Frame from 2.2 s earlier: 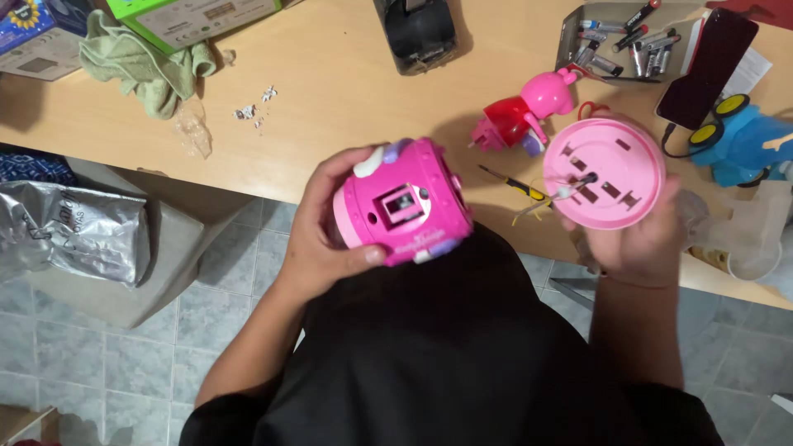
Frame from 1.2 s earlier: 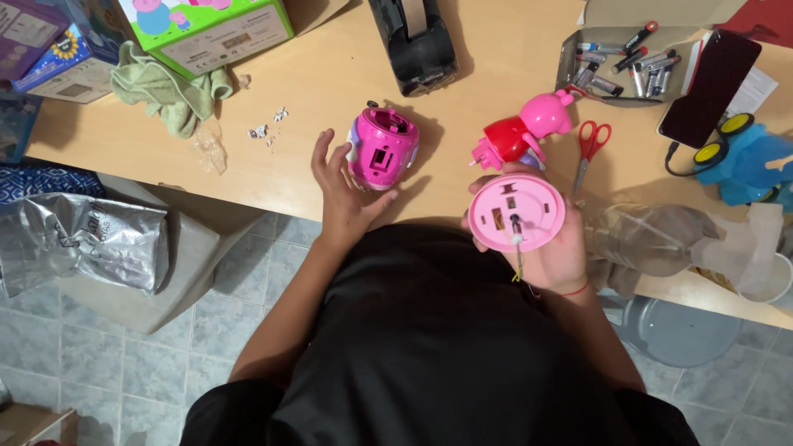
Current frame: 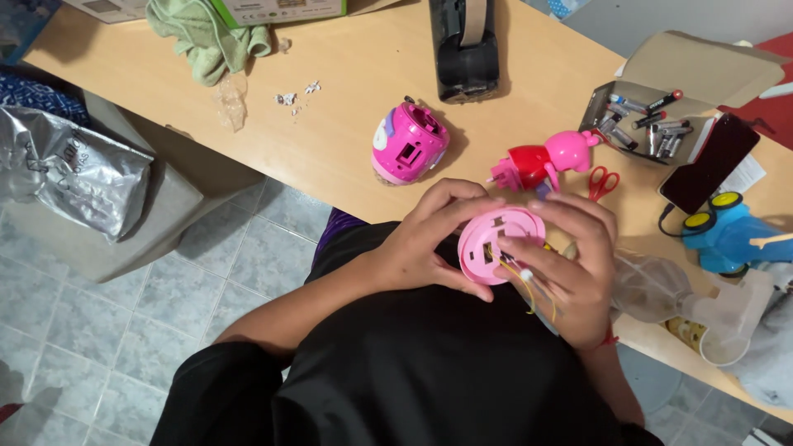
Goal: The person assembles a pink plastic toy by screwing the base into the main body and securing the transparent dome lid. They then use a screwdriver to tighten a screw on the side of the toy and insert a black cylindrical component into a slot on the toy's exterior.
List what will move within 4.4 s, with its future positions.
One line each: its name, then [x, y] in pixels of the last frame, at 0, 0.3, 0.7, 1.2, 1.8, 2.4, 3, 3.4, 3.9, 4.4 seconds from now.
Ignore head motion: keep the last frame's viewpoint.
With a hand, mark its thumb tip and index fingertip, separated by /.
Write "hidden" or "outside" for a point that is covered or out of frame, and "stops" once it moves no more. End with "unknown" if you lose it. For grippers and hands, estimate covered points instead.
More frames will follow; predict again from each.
magenta barrel-shaped toy body: [409, 144] [409, 144] [409, 144] [409, 144] [409, 144] [409, 144] [409, 144] [409, 144] [435, 175] [481, 286]
clear dome lid with pink rim: [501, 244] [498, 248] [492, 253] [483, 271] [481, 278] [475, 284] [480, 273] [486, 227] [538, 193] [643, 217]
left hand: [490, 299]/[497, 201] [497, 302]/[498, 201] [495, 307]/[496, 216] [481, 335]/[495, 232] [440, 257]/[513, 246] [454, 243]/[512, 267] [475, 223]/[486, 265] [453, 197]/[470, 192] [441, 223]/[421, 129] [450, 337]/[489, 226]
right hand: [493, 265]/[502, 235] [522, 279]/[534, 265] [520, 280]/[526, 284] [516, 297]/[531, 299] [519, 285]/[536, 273] [495, 293]/[504, 282] [472, 288]/[478, 229] [502, 233]/[513, 211] [561, 198]/[545, 162] [696, 285]/[702, 151]

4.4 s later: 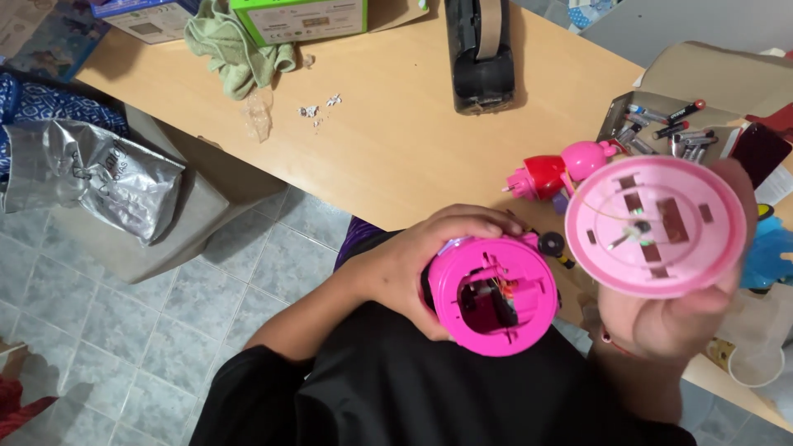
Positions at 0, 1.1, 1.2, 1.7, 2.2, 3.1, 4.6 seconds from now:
magenta barrel-shaped toy body: [491, 292] [475, 287] [475, 284] [466, 262] [468, 270] [484, 271] [477, 234]
clear dome lid with pink rim: [654, 227] [592, 249] [593, 244] [618, 226] [539, 265] [562, 234] [735, 236]
left hand: [460, 342]/[498, 234] [450, 354]/[493, 219] [452, 353]/[492, 216] [466, 337]/[484, 199] [474, 337]/[497, 202] [492, 326]/[502, 190] [513, 277]/[495, 186]
right hand: [708, 295]/[715, 162] [626, 320]/[639, 200] [629, 309]/[641, 201] [637, 286]/[682, 199] [574, 320]/[564, 247] [587, 291]/[561, 189] [719, 246]/[689, 200]

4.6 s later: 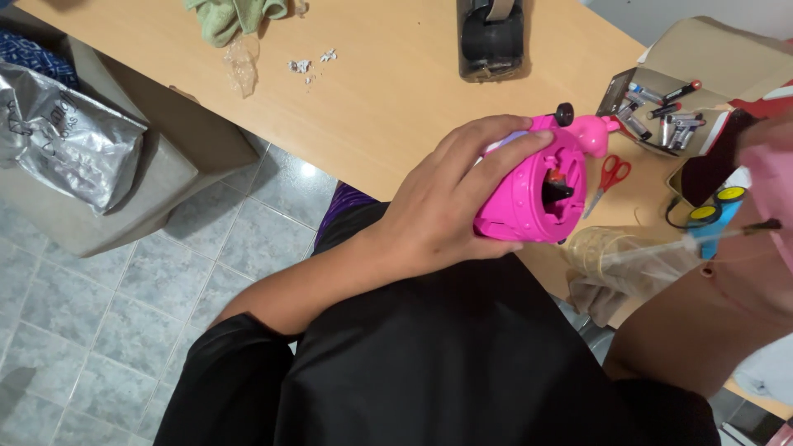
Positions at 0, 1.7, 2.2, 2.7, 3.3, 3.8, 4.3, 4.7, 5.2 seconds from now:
magenta barrel-shaped toy body: [530, 183] [540, 214] [547, 241] [554, 245] [561, 243] [579, 233] [581, 224] [562, 210] [556, 197]
clear dome lid with pink rim: [771, 198] [669, 209] [705, 305] [676, 313] [654, 314] [684, 298] [664, 273] [667, 241] [620, 229]
left hand: [537, 241]/[540, 138] [535, 288]/[547, 155] [524, 301]/[546, 200] [533, 303]/[554, 210] [530, 290]/[550, 214] [547, 267]/[568, 203] [553, 276]/[578, 186] [545, 266]/[561, 158] [552, 260]/[570, 160]
right hand: [760, 206]/[719, 164] [672, 219]/[664, 152] [683, 376]/[708, 241] [661, 388]/[691, 277] [638, 392]/[665, 285] [662, 390]/[709, 278] [645, 353]/[684, 246] [641, 313]/[656, 210] [581, 290]/[602, 203]

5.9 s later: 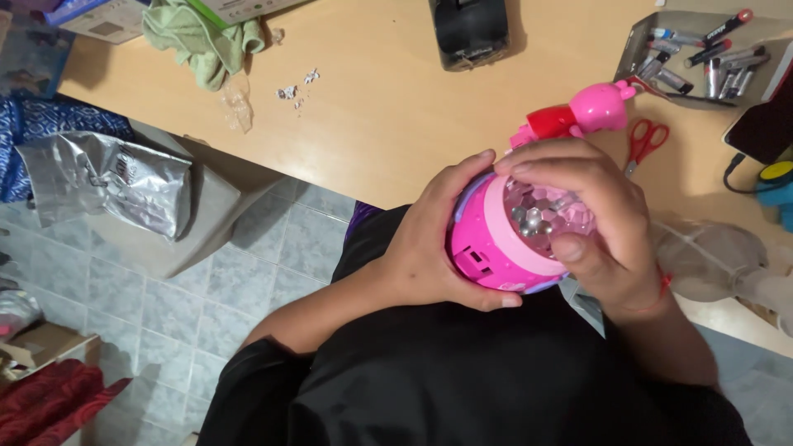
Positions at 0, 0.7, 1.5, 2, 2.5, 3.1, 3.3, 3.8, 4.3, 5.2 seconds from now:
magenta barrel-shaped toy body: [496, 245] [468, 259] [468, 241] [480, 243] [478, 255] [474, 243] [474, 246] [475, 240] [475, 242] [462, 258]
clear dome lid with pink rim: [543, 218] [491, 209] [475, 184] [494, 175] [490, 188] [483, 154] [481, 155] [480, 151] [483, 149] [463, 157]
left hand: [511, 304]/[484, 157] [479, 292]/[479, 179] [472, 263]/[457, 192] [470, 253]/[464, 177] [470, 265]/[459, 192] [448, 236]/[420, 117] [454, 238]/[416, 117] [457, 224]/[425, 125] [449, 219]/[439, 153] [430, 181]/[451, 126]
right hand: [560, 238]/[518, 170] [509, 199]/[479, 176] [474, 283]/[504, 187] [497, 270]/[525, 180] [498, 283]/[527, 187] [489, 259]/[520, 162] [499, 259]/[556, 138] [499, 254]/[529, 164] [494, 251]/[544, 153] [457, 280]/[512, 213]

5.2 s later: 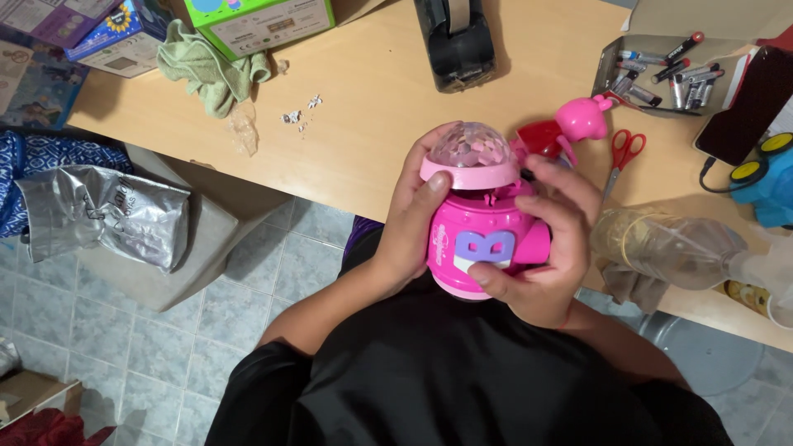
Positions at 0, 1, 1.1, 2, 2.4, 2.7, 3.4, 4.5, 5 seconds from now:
magenta barrel-shaped toy body: [480, 243] [483, 249] [484, 252] [495, 280] [510, 300] [519, 315] [500, 284] [477, 322] [504, 334]
clear dome lid with pink rim: [471, 156] [482, 173] [486, 176] [504, 205] [521, 208] [535, 219] [496, 178] [470, 195] [502, 213]
left hand: [445, 175]/[456, 131] [439, 202]/[443, 169] [441, 235]/[449, 177] [446, 285]/[473, 221] [460, 306]/[501, 243] [473, 317]/[517, 258] [424, 255]/[452, 206] [389, 296]/[414, 214] [425, 291]/[445, 240]
right hand: [476, 263]/[522, 199] [490, 258]/[521, 180] [499, 268]/[530, 186] [536, 301]/[571, 210] [546, 323]/[577, 230] [555, 333]/[592, 232] [513, 335]/[561, 172] [510, 347]/[525, 174] [547, 339]/[570, 228]

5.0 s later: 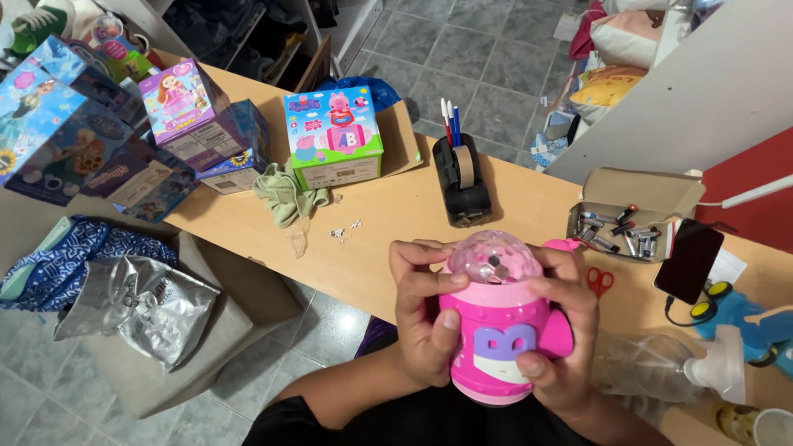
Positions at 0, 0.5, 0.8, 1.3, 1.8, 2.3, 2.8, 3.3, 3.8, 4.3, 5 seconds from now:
magenta barrel-shaped toy body: [498, 347] [498, 315] [494, 322] [502, 330] [507, 338] [505, 332] [510, 340] [512, 347] [490, 316] [487, 298] [453, 354]
clear dome lid with pink rim: [494, 266] [490, 238] [491, 237] [499, 244] [502, 251] [498, 247] [503, 252] [505, 258] [489, 245] [495, 241] [486, 350]
left hand: [449, 308]/[461, 281] [438, 287]/[464, 255] [434, 298]/[461, 230] [437, 300]/[458, 224] [441, 307]/[475, 266] [443, 301]/[463, 255] [442, 308]/[473, 279] [452, 326]/[471, 270] [458, 294]/[462, 254] [475, 283]/[463, 207] [457, 402]/[468, 304]
right hand: [526, 353]/[536, 283] [520, 330]/[540, 253] [522, 342]/[529, 249] [533, 355]/[549, 234] [540, 367]/[552, 262] [543, 358]/[548, 258] [558, 376]/[563, 261] [560, 379]/[564, 262] [517, 325]/[527, 257] [495, 313]/[527, 258] [484, 392]/[471, 309]

